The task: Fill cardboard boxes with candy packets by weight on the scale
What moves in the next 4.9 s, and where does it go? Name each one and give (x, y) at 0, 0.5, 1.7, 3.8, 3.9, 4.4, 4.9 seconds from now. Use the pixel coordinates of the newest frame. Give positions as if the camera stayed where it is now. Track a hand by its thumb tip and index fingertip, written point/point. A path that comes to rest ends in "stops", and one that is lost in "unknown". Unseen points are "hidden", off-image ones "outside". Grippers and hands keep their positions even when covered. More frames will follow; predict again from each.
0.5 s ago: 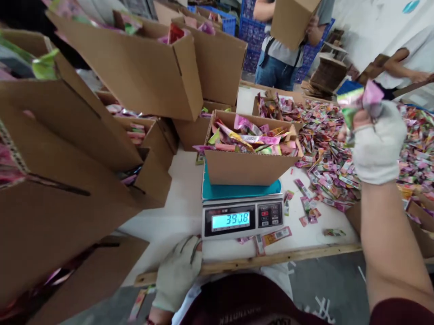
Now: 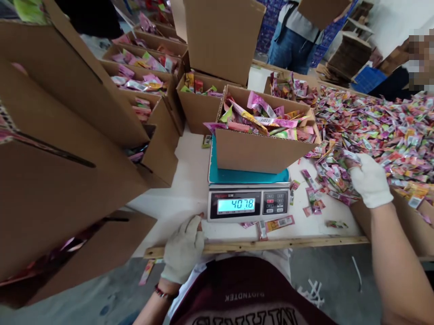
open cardboard box of candy: (263, 135) (263, 135) (258, 136) (129, 33) stops
right hand: (348, 162)/(346, 160) (336, 141)/(333, 124) (288, 149)/(291, 142) (293, 149)/(298, 149) (293, 154)/(295, 148) (328, 135)/(329, 125) (328, 126)/(328, 116)

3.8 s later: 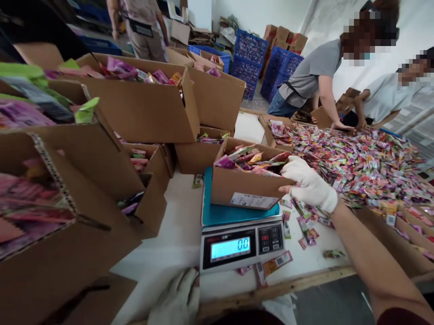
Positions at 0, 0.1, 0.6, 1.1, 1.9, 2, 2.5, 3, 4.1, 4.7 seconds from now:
cardboard candy box with shipping label: (251, 176) (254, 174) (257, 176) (257, 176) (257, 176) (257, 176) (257, 176) (257, 176) (257, 176) (263, 119)
few green and white candy packets: hidden hidden hidden hidden (262, 154) (287, 152) (343, 184) hidden hidden hidden
right hand: (281, 185)/(285, 184) (282, 190)/(283, 184) (307, 171)/(306, 161) (305, 163)/(304, 155) (286, 154)/(277, 154) (314, 153)/(305, 151) (353, 181)/(353, 183) (315, 173)/(307, 164) (311, 198)/(310, 180) (305, 125)/(312, 121)

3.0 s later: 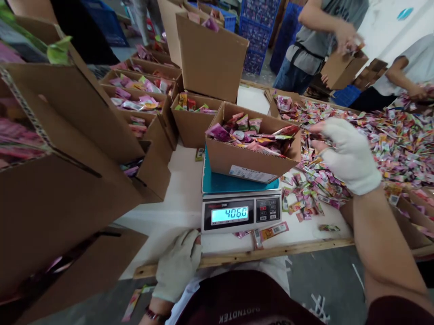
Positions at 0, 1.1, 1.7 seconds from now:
cardboard candy box with shipping label: (253, 144) (253, 144) (257, 70)
right hand: (316, 144)/(308, 133) (308, 169)/(309, 151) (308, 83)/(317, 77)

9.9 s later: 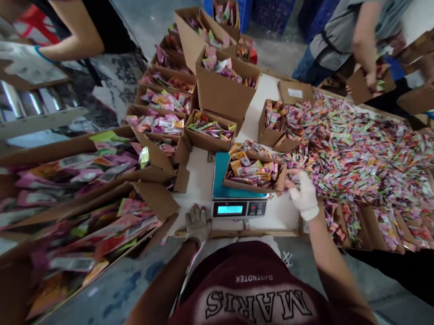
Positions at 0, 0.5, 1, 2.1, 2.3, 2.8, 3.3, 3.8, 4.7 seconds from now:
few pink candy packets: hidden hidden hidden (261, 168) (304, 164) hidden hidden hidden hidden
orange candy packet: hidden hidden hidden hidden hidden (238, 154) (237, 151) (324, 157) hidden

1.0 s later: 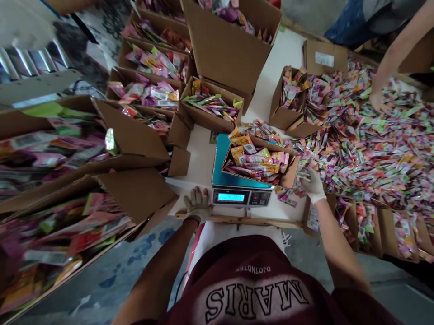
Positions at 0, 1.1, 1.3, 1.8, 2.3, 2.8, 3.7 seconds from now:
few pink candy packets: hidden (268, 161) (325, 163) hidden hidden hidden hidden
orange candy packet: hidden hidden hidden (240, 144) (238, 139) (361, 161) hidden
right hand: (305, 171)/(305, 166) (281, 171)/(283, 174) (334, 178)/(336, 178) (298, 164)/(298, 155) (244, 144)/(247, 143) (346, 158)/(357, 147) (331, 154)/(342, 142)

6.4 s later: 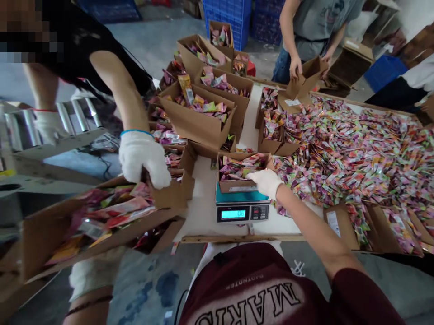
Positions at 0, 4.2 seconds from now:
small cardboard box of mixed candy: (353, 227) (288, 170)
right hand: (256, 185)/(245, 181) (300, 192)/(297, 191)

